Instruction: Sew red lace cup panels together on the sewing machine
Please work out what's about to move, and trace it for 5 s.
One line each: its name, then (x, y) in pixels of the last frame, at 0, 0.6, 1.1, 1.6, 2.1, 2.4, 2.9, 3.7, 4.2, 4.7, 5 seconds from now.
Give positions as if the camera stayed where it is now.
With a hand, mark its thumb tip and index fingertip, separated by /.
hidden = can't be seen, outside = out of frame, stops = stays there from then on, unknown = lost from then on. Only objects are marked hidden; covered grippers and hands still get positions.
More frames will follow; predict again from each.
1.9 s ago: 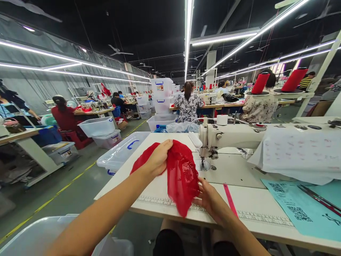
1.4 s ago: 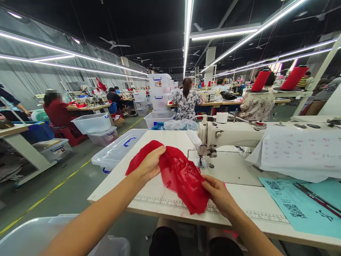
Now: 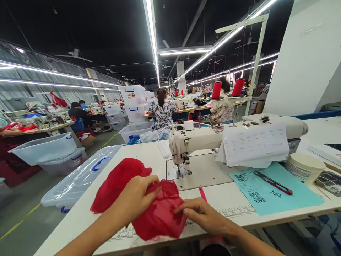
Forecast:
red lace cup panel: (160, 212) (161, 210) (162, 208) (159, 204) (159, 195) (159, 191) (159, 191) (159, 185) (161, 180) stops
left hand: (161, 184)/(155, 194) (164, 181)/(164, 184) (167, 180)/(168, 173) (176, 204)/(179, 194) (174, 199)/(178, 188) (173, 202)/(178, 191) (171, 206)/(177, 194) (172, 195)/(178, 184) (171, 190)/(178, 180) (169, 189)/(178, 179) (172, 186)/(180, 185)
right hand: (181, 209)/(171, 215) (195, 196)/(188, 199) (190, 201)/(183, 204) (190, 191)/(183, 192) (183, 180)/(176, 180) (183, 180)/(177, 180) (182, 180)/(177, 181) (185, 180)/(178, 183) (185, 179)/(180, 181) stops

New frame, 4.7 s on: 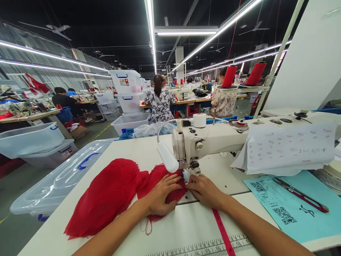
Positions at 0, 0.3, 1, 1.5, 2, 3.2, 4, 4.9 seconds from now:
red lace cup panel: (161, 188) (161, 188) (160, 187) (159, 187) (160, 184) (161, 179) (166, 204) (168, 218)
left hand: (171, 203)/(182, 188) (175, 200)/(185, 196) (172, 201)/(186, 195) (173, 201)/(186, 196) (173, 198)/(185, 193) (171, 186)/(182, 179) (168, 201)/(163, 188) (161, 179)/(163, 177)
right hand: (191, 188)/(185, 191) (192, 188)/(185, 191) (192, 191)/(186, 195) (189, 192)/(188, 198) (189, 190)/(187, 195) (188, 182)/(186, 185) (193, 179)/(189, 181) (190, 186)/(184, 186)

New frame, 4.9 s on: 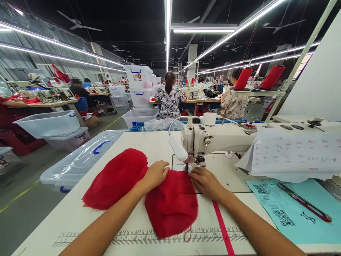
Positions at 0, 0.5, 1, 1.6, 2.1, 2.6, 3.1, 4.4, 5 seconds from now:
red lace cup panel: (171, 202) (171, 200) (172, 198) (168, 205) (165, 204) (165, 200) (164, 200) (164, 197) (162, 195)
left hand: (167, 169)/(169, 168) (167, 166)/(169, 165) (146, 187)/(149, 188) (150, 196)/(148, 192) (160, 193)/(161, 189) (150, 190)/(151, 186) (155, 188)/(152, 186) (154, 183)/(156, 176) (180, 217)/(189, 196)
right hand: (193, 178)/(187, 177) (197, 176)/(191, 176) (201, 176)/(195, 178) (182, 214)/(178, 213) (167, 217)/(162, 205) (202, 210)/(199, 215) (198, 194)/(191, 195) (197, 190)/(191, 193) (196, 193)/(189, 192)

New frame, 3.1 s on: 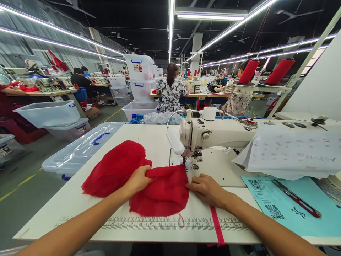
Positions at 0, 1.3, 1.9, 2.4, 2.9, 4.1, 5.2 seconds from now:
red lace cup panel: (160, 191) (160, 188) (158, 186) (157, 185) (156, 183) (158, 179) (160, 174)
left hand: (151, 179)/(149, 177) (151, 175)/(153, 168) (175, 207)/(185, 188) (177, 211)/(185, 186) (177, 205)/(185, 186) (180, 193)/(186, 181) (184, 179)/(185, 169)
right hand: (194, 187)/(186, 188) (192, 183)/(187, 186) (191, 186)/(184, 185) (191, 185)/(184, 183) (191, 185)/(183, 174) (191, 175)/(186, 167) (196, 170)/(191, 165)

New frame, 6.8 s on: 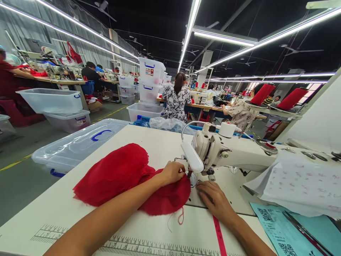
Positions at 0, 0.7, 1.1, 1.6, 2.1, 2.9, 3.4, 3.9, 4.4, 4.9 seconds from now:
left hand: (182, 173)/(184, 174) (181, 170)/(184, 171) (182, 170)/(184, 171) (182, 172)/(184, 172) (178, 165)/(180, 167) (173, 162)/(172, 162) (167, 165)/(169, 165) (179, 214)/(184, 181) (180, 195)/(186, 184) (153, 167)/(153, 171)

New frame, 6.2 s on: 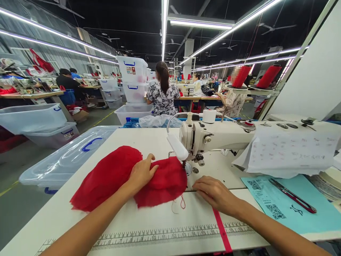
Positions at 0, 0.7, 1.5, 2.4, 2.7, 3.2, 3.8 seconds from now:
left hand: (155, 165)/(154, 162) (160, 173)/(158, 165) (160, 169)/(156, 170) (147, 173)/(150, 172) (147, 171)/(148, 171) (148, 173)/(149, 171) (153, 171)/(154, 164)
right hand: (199, 190)/(192, 192) (192, 181)/(186, 182) outside (158, 209)/(158, 197) (189, 198)/(186, 200) (192, 181)/(185, 183) (190, 184)/(183, 185)

